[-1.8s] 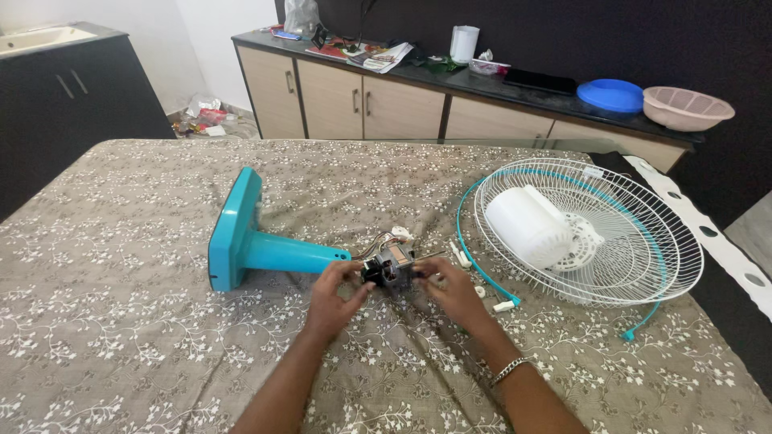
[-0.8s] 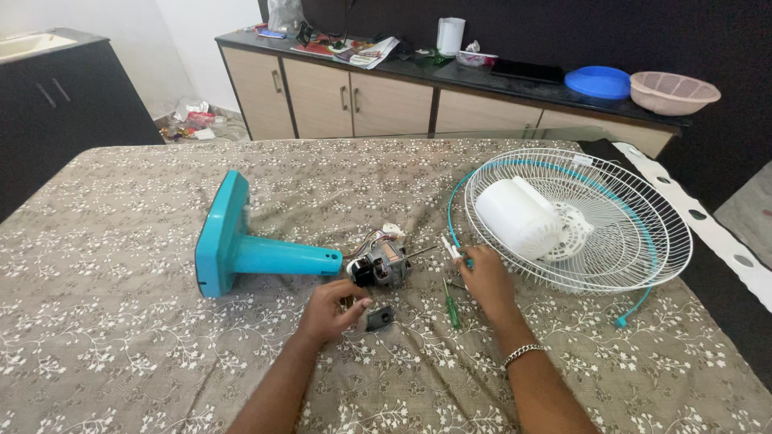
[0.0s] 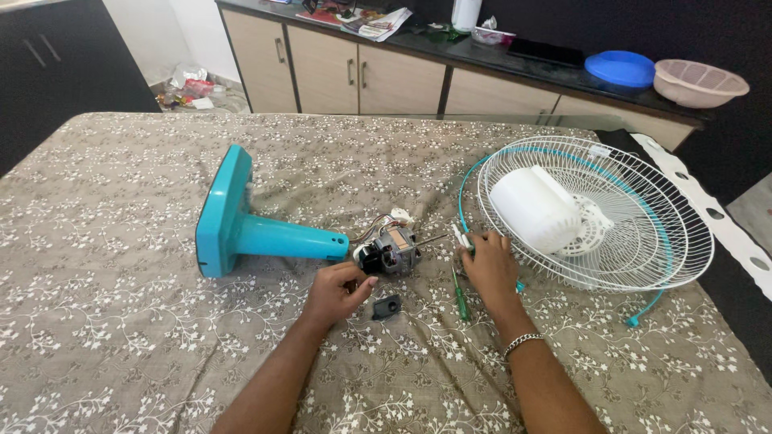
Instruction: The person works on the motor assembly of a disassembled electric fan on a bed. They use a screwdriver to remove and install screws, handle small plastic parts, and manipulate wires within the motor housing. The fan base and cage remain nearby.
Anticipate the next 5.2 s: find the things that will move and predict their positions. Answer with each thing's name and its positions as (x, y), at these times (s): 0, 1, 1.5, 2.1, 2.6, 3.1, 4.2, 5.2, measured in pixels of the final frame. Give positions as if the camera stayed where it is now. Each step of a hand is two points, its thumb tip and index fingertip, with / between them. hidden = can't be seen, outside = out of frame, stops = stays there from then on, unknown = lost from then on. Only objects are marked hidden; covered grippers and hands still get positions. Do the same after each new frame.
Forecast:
white plastic shaft: (458, 235) (465, 217) (481, 221) (485, 221) (415, 227) (435, 243) (398, 264) (384, 263)
small white plastic gear: (483, 279) (483, 279) (489, 278) (480, 276) (387, 244) (378, 251) (388, 263) (387, 263)
left hand: (373, 282)/(362, 283) (466, 287)/(473, 269) (482, 283)/(493, 271) (482, 287)/(484, 261) (393, 255)/(388, 234) (380, 263)/(378, 243) (387, 273)/(383, 249) (384, 272)/(368, 230)
right hand: (461, 251)/(469, 239) (467, 220)/(468, 216) (491, 215)/(482, 214) (491, 213)/(483, 207) (428, 238)/(424, 231) (431, 237)/(412, 239) (413, 261)/(403, 255) (407, 270)/(405, 270)

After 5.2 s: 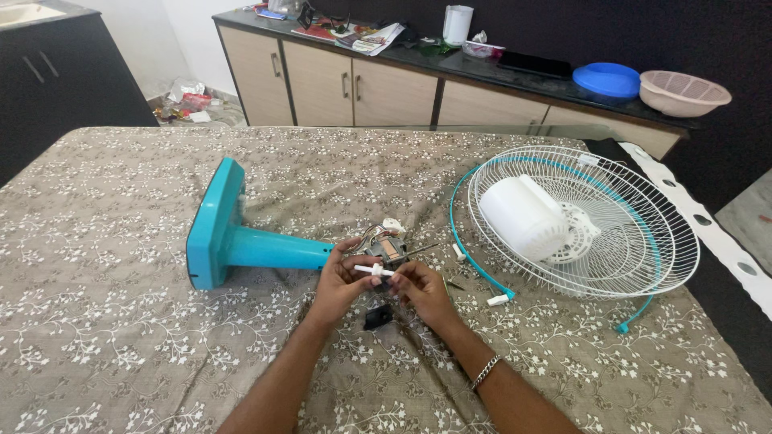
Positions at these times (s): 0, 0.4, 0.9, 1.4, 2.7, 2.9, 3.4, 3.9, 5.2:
black plastic gearbox cover: (379, 317) (379, 317) (379, 317) (379, 317) (379, 317) (379, 317) (379, 317) (379, 317) (374, 281)
left hand: (374, 280)/(358, 238) (376, 286)/(361, 241) (367, 278)/(360, 257) (348, 269)/(349, 250) (365, 287)/(366, 272) (365, 285)/(365, 272) (363, 277)/(364, 270) (361, 276)/(365, 264) (366, 299)/(372, 273)
right hand: (397, 276)/(395, 277) (389, 293)/(383, 266) (386, 301)/(384, 278) (376, 302)/(373, 273) (371, 286)/(374, 283) (377, 281)/(379, 279) (440, 253)/(447, 256) (393, 308)/(397, 295) (387, 288)/(390, 271)

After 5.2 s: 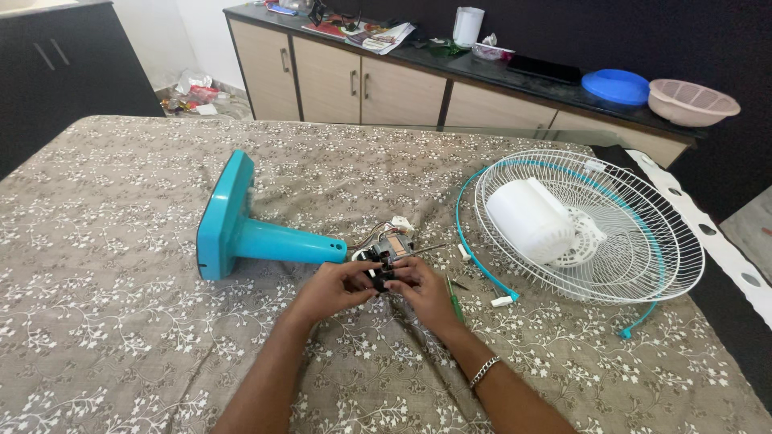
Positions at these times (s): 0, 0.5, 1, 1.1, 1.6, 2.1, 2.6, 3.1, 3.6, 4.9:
gray metal fan motor: (393, 252) (393, 252) (393, 252) (393, 252) (394, 253) (395, 254) (394, 257) (388, 253) (385, 242) (385, 237)
black plastic gearbox cover: (380, 278) (373, 276) (375, 278) (374, 277) (372, 273) (369, 269) (368, 268) (371, 269) (371, 256) (369, 256)
left hand: (372, 296)/(378, 270) (363, 287)/(369, 269) (364, 289)/(374, 268) (364, 289)/(373, 267) (369, 284)/(370, 262) (368, 278)/(372, 256) (368, 274)/(373, 255) (371, 275)/(375, 254) (371, 265)/(369, 241) (368, 261)/(368, 244)
right hand: (393, 286)/(396, 269) (385, 286)/(386, 273) (385, 285)/(387, 270) (387, 288)/(384, 271) (391, 287)/(390, 275) (390, 290)/(390, 278) (387, 290)/(413, 243) (388, 283)/(406, 237) (386, 267)/(391, 236) (387, 275)/(373, 252)

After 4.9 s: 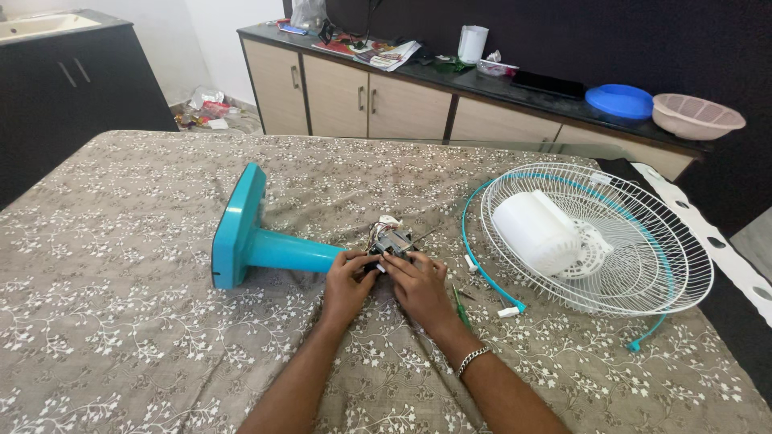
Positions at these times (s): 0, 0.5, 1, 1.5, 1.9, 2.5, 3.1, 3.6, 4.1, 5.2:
small dark screw: hidden hidden hidden hidden (466, 295) (461, 277) (410, 276) (403, 301) hidden (389, 286)
left hand: (376, 271)/(376, 254) (361, 265)/(365, 249) (379, 274)/(380, 256) stops
right hand: (395, 285)/(381, 261) (399, 280)/(394, 266) (397, 285)/(388, 265) (449, 252)/(449, 245) (470, 275)/(473, 272) (468, 272)/(466, 274) (408, 274)/(412, 275) (402, 308)/(410, 298) (401, 298)/(412, 292) (392, 293)/(388, 285)

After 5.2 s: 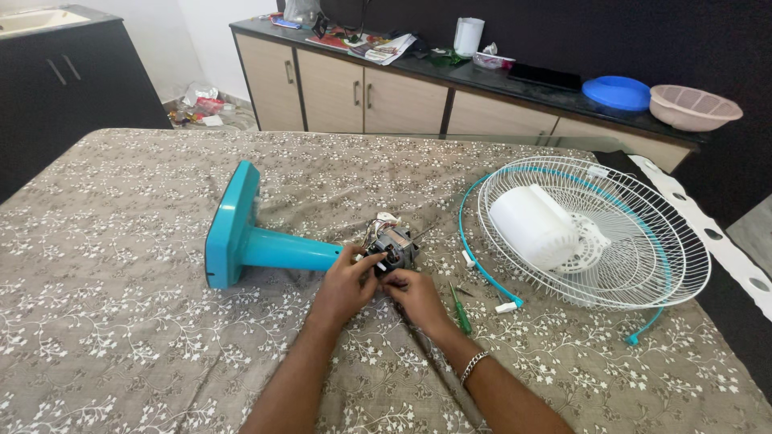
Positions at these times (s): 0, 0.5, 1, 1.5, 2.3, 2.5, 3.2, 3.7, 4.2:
green-handled screwdriver: (460, 311) (460, 311) (460, 311) (460, 311) (460, 311) (460, 311) (460, 311) (458, 319) (400, 296)
left hand: (373, 274)/(381, 253) (362, 270)/(381, 253) (363, 271)/(381, 253) (364, 273)/(382, 254) (367, 276)/(382, 254) (366, 276)/(382, 253) (367, 280)/(380, 255) (375, 259)/(366, 240) (380, 263)/(374, 244)
right hand: (387, 289)/(383, 282) (382, 281)/(381, 276) (379, 278)/(382, 274) (379, 282)/(382, 277) (378, 282)/(384, 278) (377, 283)/(383, 278) (387, 290)/(398, 286) (448, 318)/(459, 315) (399, 289)/(400, 289)

